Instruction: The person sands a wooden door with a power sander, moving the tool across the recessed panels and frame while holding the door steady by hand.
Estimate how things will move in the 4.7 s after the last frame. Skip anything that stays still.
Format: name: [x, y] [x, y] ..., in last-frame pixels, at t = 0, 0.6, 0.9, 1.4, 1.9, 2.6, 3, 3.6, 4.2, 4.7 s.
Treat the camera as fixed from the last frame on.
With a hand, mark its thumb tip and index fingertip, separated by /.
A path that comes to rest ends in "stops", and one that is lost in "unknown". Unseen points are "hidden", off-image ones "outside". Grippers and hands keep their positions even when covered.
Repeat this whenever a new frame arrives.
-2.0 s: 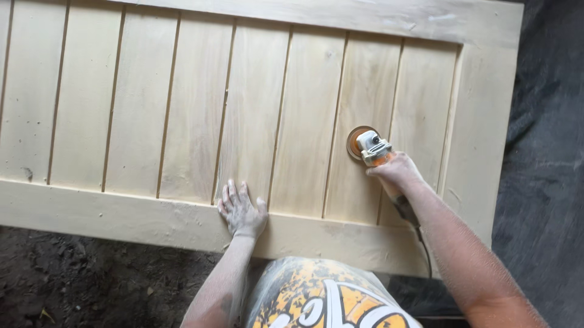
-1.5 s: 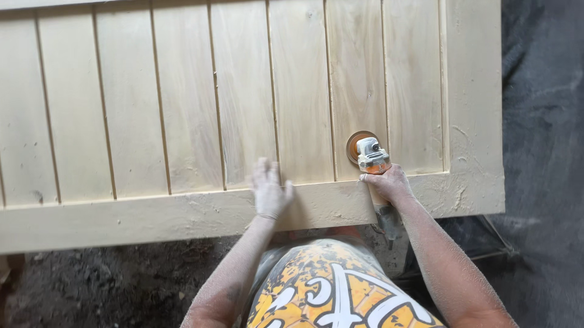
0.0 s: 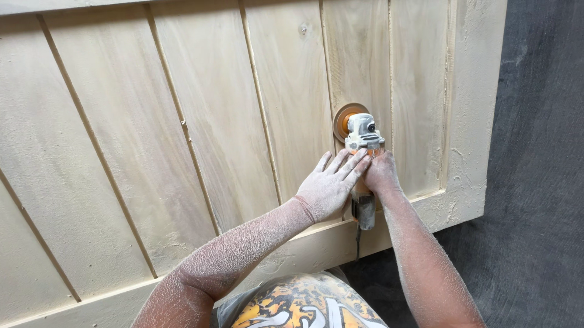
orange and white power sander: [362, 157] [362, 108] [364, 104] [376, 207] [371, 215] [363, 165] [378, 215] [393, 166] [382, 68] [380, 159]
left hand: [346, 189]/[366, 155] [340, 144]/[364, 100] [345, 144]/[370, 93] [354, 250]/[380, 214] [351, 262]/[376, 226] [354, 213]/[376, 170] [363, 271]/[385, 232] [385, 215]/[408, 176] [369, 110]/[393, 57] [369, 205]/[388, 163]
right hand: [361, 158]/[358, 153] [362, 111]/[355, 105] [365, 107]/[364, 102] [369, 201]/[367, 200] [363, 208]/[362, 207] [352, 152]/[357, 146] [367, 205]/[368, 205] [385, 160]/[382, 161] [379, 58]/[376, 54] [371, 157]/[369, 155]

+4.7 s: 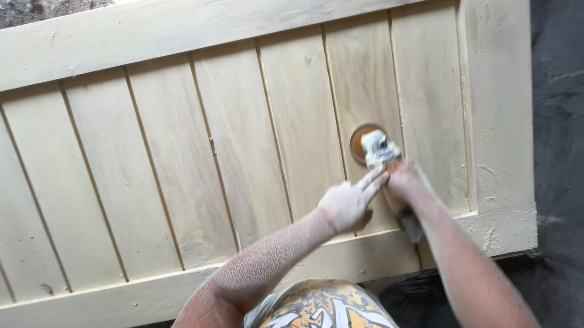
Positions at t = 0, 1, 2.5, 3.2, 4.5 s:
orange and white power sander: [388, 170] [366, 93] [364, 72] [368, 172] [320, 68]
left hand: [367, 213]/[384, 171] [349, 124]/[359, 80] [353, 104]/[356, 59] [347, 210]/[360, 172] [313, 110]/[311, 58]
right hand: [387, 171]/[385, 170] [367, 90]/[373, 91] [356, 69]/[366, 73] [374, 169]/[375, 168] [313, 72]/[327, 69]

